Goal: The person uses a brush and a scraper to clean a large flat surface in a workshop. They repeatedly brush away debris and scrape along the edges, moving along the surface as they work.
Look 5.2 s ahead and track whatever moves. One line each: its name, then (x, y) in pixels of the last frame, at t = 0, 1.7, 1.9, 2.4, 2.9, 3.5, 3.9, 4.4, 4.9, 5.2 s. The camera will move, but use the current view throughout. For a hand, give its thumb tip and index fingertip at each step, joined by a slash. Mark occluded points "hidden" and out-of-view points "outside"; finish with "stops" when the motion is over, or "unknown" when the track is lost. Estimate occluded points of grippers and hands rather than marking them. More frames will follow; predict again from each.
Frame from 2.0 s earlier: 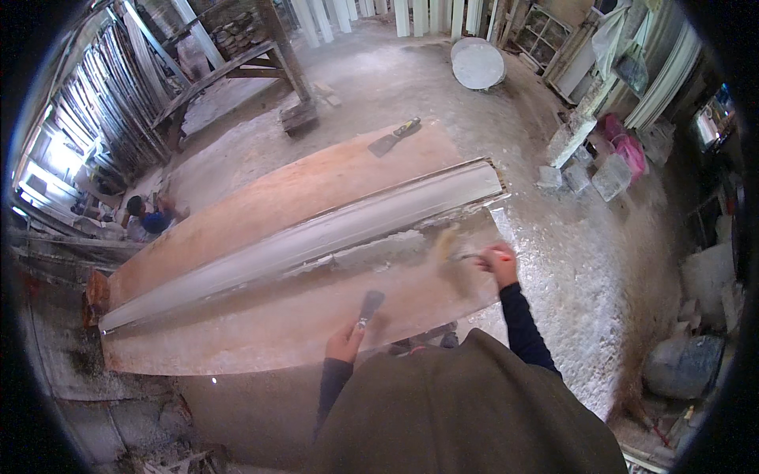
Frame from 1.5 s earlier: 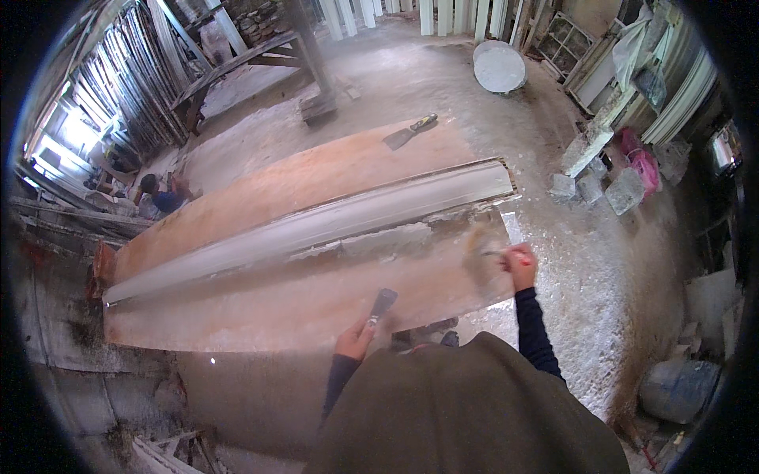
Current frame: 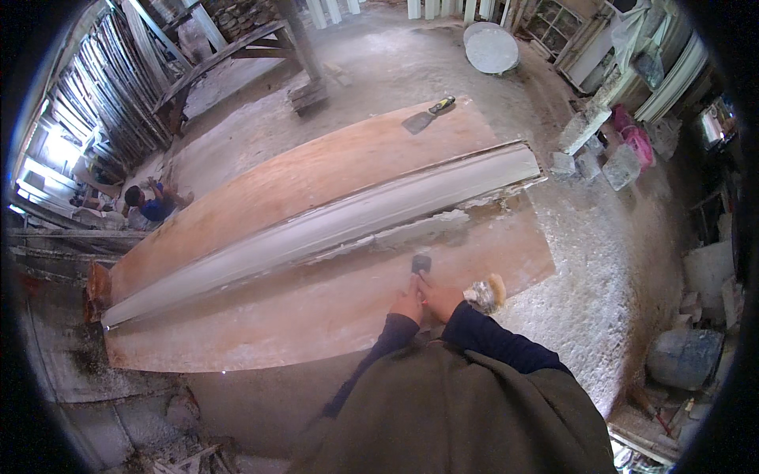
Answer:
paintbrush with red-tipped handle: (480, 294) (382, 279) (489, 251) (452, 254) (452, 257) (499, 267) (487, 237) (488, 274) (510, 255) (574, 211)
scraper with worn wooden handle: (420, 274) (344, 341) (357, 326) (367, 310) (376, 305) (384, 295) (416, 296) (446, 294) (470, 306) (463, 313)
left hand: (419, 296)/(410, 275) (344, 357)/(340, 340) (354, 343)/(350, 324) (361, 330)/(360, 313) (368, 327)/(366, 310) (379, 319)/(372, 297) (410, 318)/(406, 299) (442, 317)/(435, 300) (469, 325)/(459, 309) (465, 330)/(455, 318)
right hand: (430, 301)/(423, 281) (405, 265)/(401, 269) (510, 241)/(504, 243) (472, 253)/(471, 255) (468, 256)/(469, 257) (512, 261)/(514, 261) (504, 229)/(507, 230) (506, 265)/(505, 265) (527, 249)/(528, 248) (573, 213)/(575, 218)

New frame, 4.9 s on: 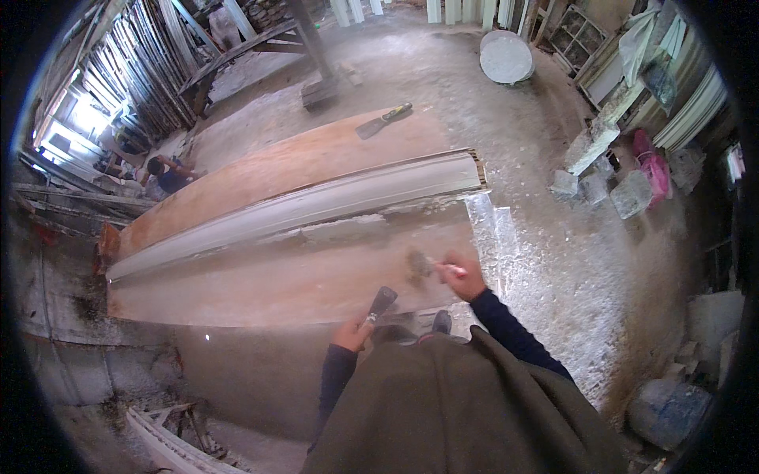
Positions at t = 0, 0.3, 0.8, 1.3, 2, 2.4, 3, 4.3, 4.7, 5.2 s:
paintbrush with red-tipped handle: (429, 267) (517, 229) (526, 255) (478, 269) (444, 270) (449, 274) (452, 242) (411, 270) (394, 269) (404, 256)
scraper with worn wooden handle: (377, 309) (372, 315) (453, 270) (465, 266) (458, 275) (458, 283) (457, 259) (475, 274) (478, 272) (475, 243)
left hand: (370, 327)/(368, 310) (368, 331)/(366, 318) (451, 289)/(449, 273) (469, 297)/(468, 284) (464, 289)/(463, 277) (462, 285)/(460, 273) (453, 284)/(452, 276) (412, 291)/(418, 290) (387, 290)/(384, 274) (388, 274)/(390, 259)
right hand: (450, 263)/(452, 263) (515, 232)/(518, 238) (527, 269)/(528, 269) (470, 298)/(471, 291) (452, 300)/(449, 295) (454, 294)/(454, 287) (446, 280)/(446, 273) (475, 295)/(480, 278) (479, 295)/(480, 279) (476, 267)/(478, 252)

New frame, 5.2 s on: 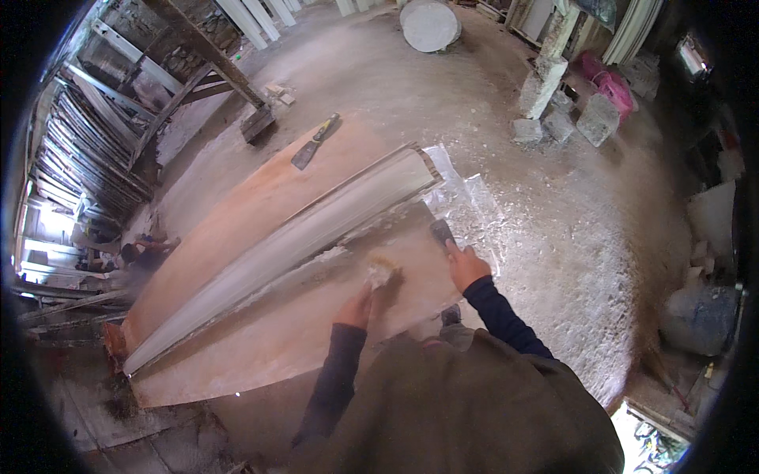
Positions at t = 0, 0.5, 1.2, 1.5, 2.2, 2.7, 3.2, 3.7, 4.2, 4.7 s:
paintbrush with red-tipped handle: (377, 278) (385, 259) (347, 316) (349, 327) (349, 311) (427, 227) (437, 246) (422, 270) (396, 310) (400, 311)
scraper with worn wooden handle: (446, 241) (446, 262) (401, 264) (396, 268) (464, 226) (476, 275) (487, 274) (486, 289) (473, 282) (470, 258)
left hand: (367, 302)/(364, 287) (370, 283)/(371, 267) (340, 339)/(336, 324) (339, 352)/(336, 336) (338, 331)/(338, 320) (409, 254)/(411, 242) (410, 266)/(411, 252) (408, 282)/(407, 271) (381, 328)/(379, 318) (384, 335)/(381, 324)
right hand: (454, 265)/(452, 248) (459, 287)/(456, 268) (414, 283)/(402, 264) (409, 289)/(399, 270) (470, 243)/(464, 232) (485, 300)/(482, 283) (498, 300)/(495, 282) (495, 300)/(490, 292) (478, 288)/(471, 283) (475, 262)/(469, 262)

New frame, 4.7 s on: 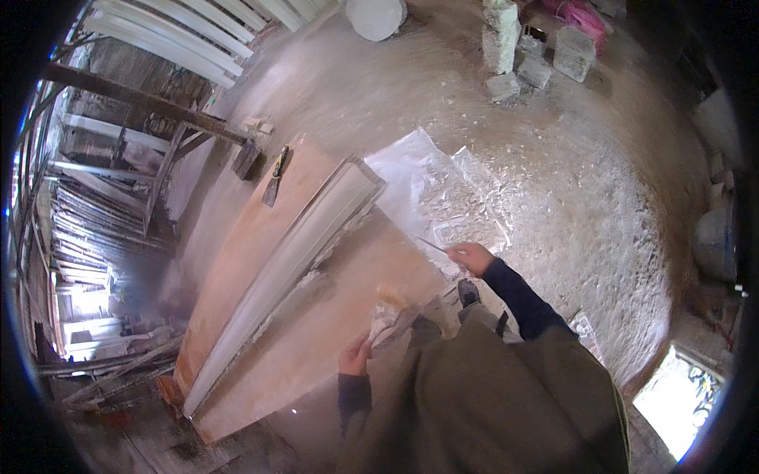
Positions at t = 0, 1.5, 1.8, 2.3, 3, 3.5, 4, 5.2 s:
paintbrush with red-tipped handle: (382, 316) (346, 346) (343, 342) (348, 349) (395, 295) (238, 271) (249, 261) (247, 263)
scraper with worn wooden handle: (444, 250) (442, 278) (441, 306) (417, 315) (415, 273) (277, 216) (281, 225) (279, 226)
long mold with white plaster cornice: (268, 278) (268, 278) (268, 278) (268, 278) (268, 278) (268, 278) (268, 278) (285, 312)
left hand: (369, 342)/(368, 331) (347, 359)/(348, 349) (344, 355)/(348, 344) (352, 356)/(355, 343) (393, 311)/(396, 296) (249, 279)/(249, 271) (251, 270)/(246, 265) (256, 356)/(260, 352)
right hand: (449, 253)/(445, 253) (461, 291)/(460, 275) (454, 315)/(458, 299) (430, 328)/(435, 312) (433, 288)/(436, 267) (301, 215)/(292, 205) (306, 198)/(302, 185) (378, 171)/(411, 172)

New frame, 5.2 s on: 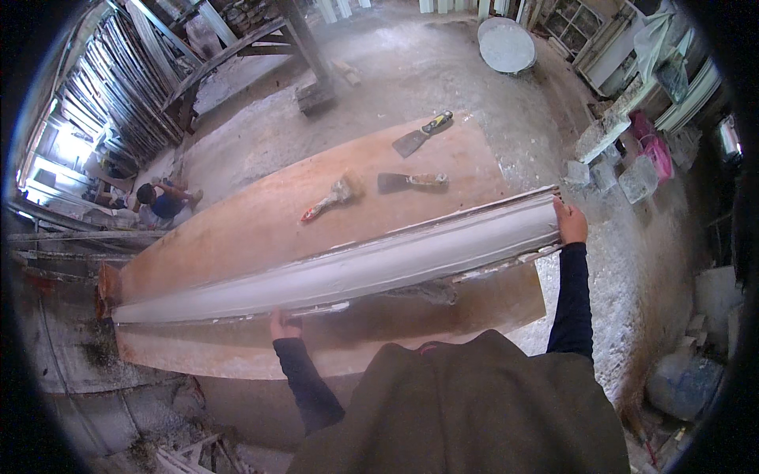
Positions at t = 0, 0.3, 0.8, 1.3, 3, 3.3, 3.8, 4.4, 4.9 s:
long mold with white plaster cornice: (344, 274) (349, 296) (343, 283) (334, 277) (351, 314) (348, 309) (347, 304) (286, 292) (286, 292)
left hand: (273, 308)/(279, 305) (274, 327)/(280, 322) (282, 317)/(287, 312) (277, 310)/(283, 305) (296, 352)/(300, 345) (299, 343)/(304, 341) (304, 346)/(307, 343) (274, 382)/(282, 369) (252, 435)/(253, 430)
right hand: (555, 199)/(564, 213) (570, 228)/(576, 244) (556, 221)/(561, 233) (459, 313)/(467, 299) (464, 348)/(472, 344) (463, 339)/(472, 335) (465, 335)/(476, 335) (471, 327)/(480, 327) (313, 372)/(329, 372)

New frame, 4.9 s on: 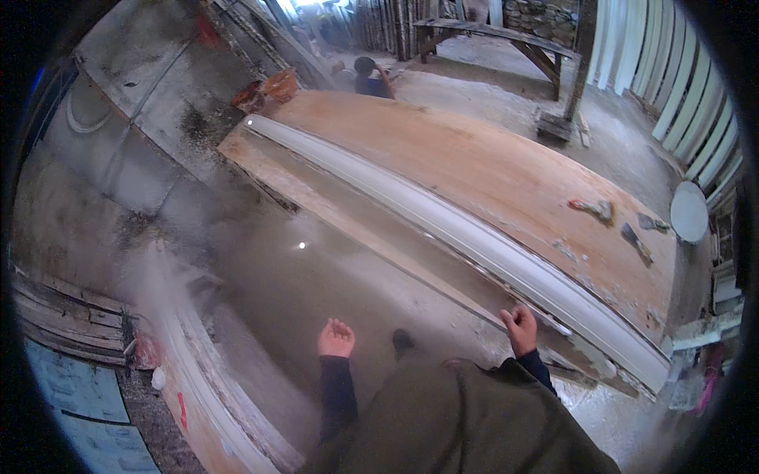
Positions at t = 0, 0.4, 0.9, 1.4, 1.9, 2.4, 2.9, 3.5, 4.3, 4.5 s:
long mold with white plaster cornice: (457, 229) (457, 229) (388, 191) (370, 190) (355, 195) (329, 212) (337, 220) (393, 244) (497, 281) (497, 281)
left hand: (330, 322)/(333, 317) (288, 235)/(294, 229) (309, 170)/(309, 174) (297, 159)/(295, 160) (296, 177)/(296, 178) (261, 177)/(263, 179) (260, 178)/(262, 178) (254, 164)/(249, 166) (464, 295)/(505, 271) (486, 304)/(527, 272)
right hand: (504, 313)/(516, 323) (377, 191)/(382, 179) (355, 154)/(365, 157) (351, 152)/(360, 158) (352, 165)/(359, 170) (317, 170)/(324, 173) (312, 168)/(319, 175) (340, 191)/(344, 191) (529, 351)/(532, 351) (582, 357)/(585, 356)

